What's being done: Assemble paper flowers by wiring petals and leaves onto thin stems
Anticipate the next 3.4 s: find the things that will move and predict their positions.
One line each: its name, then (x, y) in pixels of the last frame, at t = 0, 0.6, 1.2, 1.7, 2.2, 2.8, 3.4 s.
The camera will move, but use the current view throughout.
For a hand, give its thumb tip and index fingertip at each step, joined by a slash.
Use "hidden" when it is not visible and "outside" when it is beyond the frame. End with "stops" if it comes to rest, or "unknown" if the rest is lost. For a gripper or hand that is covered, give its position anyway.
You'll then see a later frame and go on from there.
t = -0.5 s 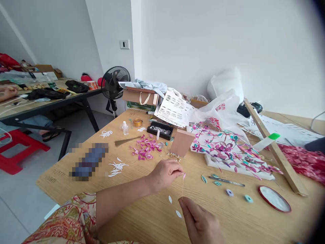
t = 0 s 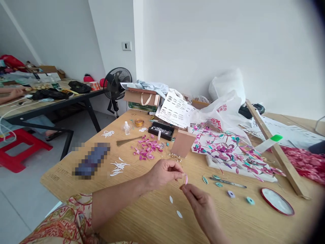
pink thread-wrapped petal on thin wire: (186, 180) (188, 187) (191, 195) (188, 186) (187, 181) (190, 187) (192, 189)
left hand: (185, 176)/(185, 177) (188, 183)/(186, 184) (191, 190)/(189, 193) (187, 183)/(188, 188) (186, 178)/(187, 180) (191, 183)/(188, 184) (192, 183)/(190, 184)
right hand: (183, 186)/(180, 194) (190, 179)/(187, 186) (198, 179)/(196, 185) (189, 203)/(184, 205) (184, 194)/(181, 200) (187, 185)/(185, 193) (195, 172)/(193, 179)

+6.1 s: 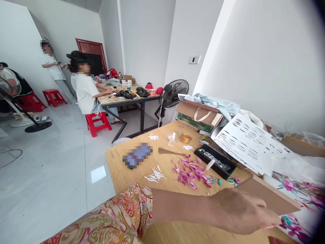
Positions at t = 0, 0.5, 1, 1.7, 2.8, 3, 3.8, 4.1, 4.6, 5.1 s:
pink thread-wrapped petal on thin wire: (282, 222) (293, 239) (281, 234) (280, 228) (278, 228) (285, 242) (279, 234) outside (279, 232) outside
left hand: (268, 231)/(267, 233) (304, 238)/(289, 233) (277, 226)/(279, 235) (278, 220)/(278, 225) (277, 222)/(276, 228) (278, 235)/outside (276, 226)/(278, 235) outside (275, 225)/(277, 233) outside/(290, 239)

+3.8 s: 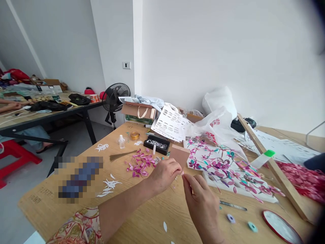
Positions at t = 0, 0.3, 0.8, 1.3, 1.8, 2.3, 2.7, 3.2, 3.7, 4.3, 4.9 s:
pink thread-wrapped petal on thin wire: (182, 174) (189, 181) (182, 172) (186, 174) (182, 173) (187, 186) (187, 174) (185, 173) (183, 173) (190, 181) (189, 176)
left hand: (180, 170)/(182, 174) (188, 179)/(187, 181) (180, 170)/(182, 173) (186, 172)/(184, 173) (181, 171)/(182, 175) (186, 183)/(185, 183) (186, 172)/(184, 173) (184, 170)/(184, 172) (181, 172)/(183, 176) (188, 179)/(186, 179) (185, 173)/(186, 174)
right hand: (186, 178)/(182, 180) (189, 174)/(187, 179) (183, 179)/(179, 180) (184, 175)/(182, 179) (185, 178)/(182, 178) (187, 180)/(187, 185) (185, 175)/(183, 176) (182, 174)/(181, 175) (184, 178)/(182, 178) (189, 178)/(190, 182) (187, 176)/(186, 177)

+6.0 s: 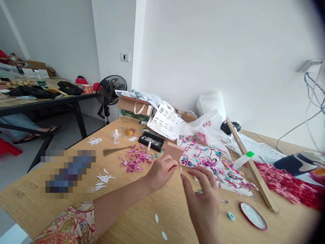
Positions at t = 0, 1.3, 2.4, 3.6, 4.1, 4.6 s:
pink thread-wrapped petal on thin wire: (181, 169) (179, 171) (180, 181) (184, 183) (185, 183) (185, 179)
left hand: (176, 166)/(180, 169) (176, 170)/(179, 174) (180, 177)/(179, 179) (185, 180)/(182, 180) (187, 179)/(188, 179) (186, 175)/(188, 175)
right hand: (187, 176)/(188, 172) (181, 171)/(180, 174) (180, 172)/(181, 180) (182, 174)/(182, 180) stops

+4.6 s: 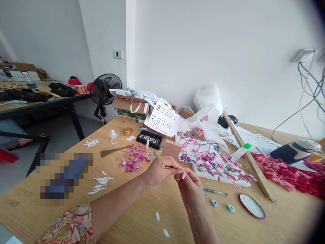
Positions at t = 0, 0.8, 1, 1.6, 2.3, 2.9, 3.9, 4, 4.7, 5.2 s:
pink thread-wrapped petal on thin wire: (184, 176) (182, 173) (181, 170) (181, 171) (180, 173) (178, 175) (188, 182) (189, 185) stops
left hand: (184, 172)/(186, 171) (181, 168)/(183, 169) (180, 167)/(182, 168) (182, 169)/(181, 169) (181, 170)/(181, 172) (182, 170)/(182, 172) (188, 181)/(188, 181) (190, 183)/(189, 184) stops
right hand: (182, 171)/(182, 175) (190, 171)/(187, 171) (181, 173)/(179, 174) (181, 172)/(182, 171) (180, 174)/(179, 174) (178, 176)/(178, 177) outside outside outside outside

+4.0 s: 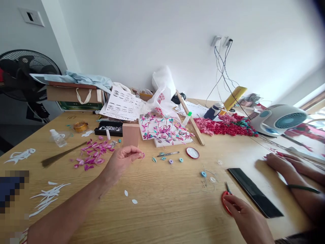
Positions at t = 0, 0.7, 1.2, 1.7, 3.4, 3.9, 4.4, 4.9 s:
pink thread-wrapped petal on thin wire: (142, 156) (143, 157) (143, 156) (141, 156) (136, 154) (142, 158) (147, 163) (147, 164)
thin teal thread strand: hidden hidden hidden (205, 166) hidden hidden (177, 191) (161, 183)
left hand: (143, 154)/(143, 155) (142, 156)/(143, 157) (141, 155)/(141, 156) (140, 154)/(141, 156) (135, 151)/(135, 154) (143, 157)/(143, 158) (146, 160)/(148, 161) (148, 161)/(151, 162)
right hand: (222, 199)/(221, 199) (220, 183)/(218, 182) (213, 179)/(211, 179) (203, 157)/(203, 157) unknown

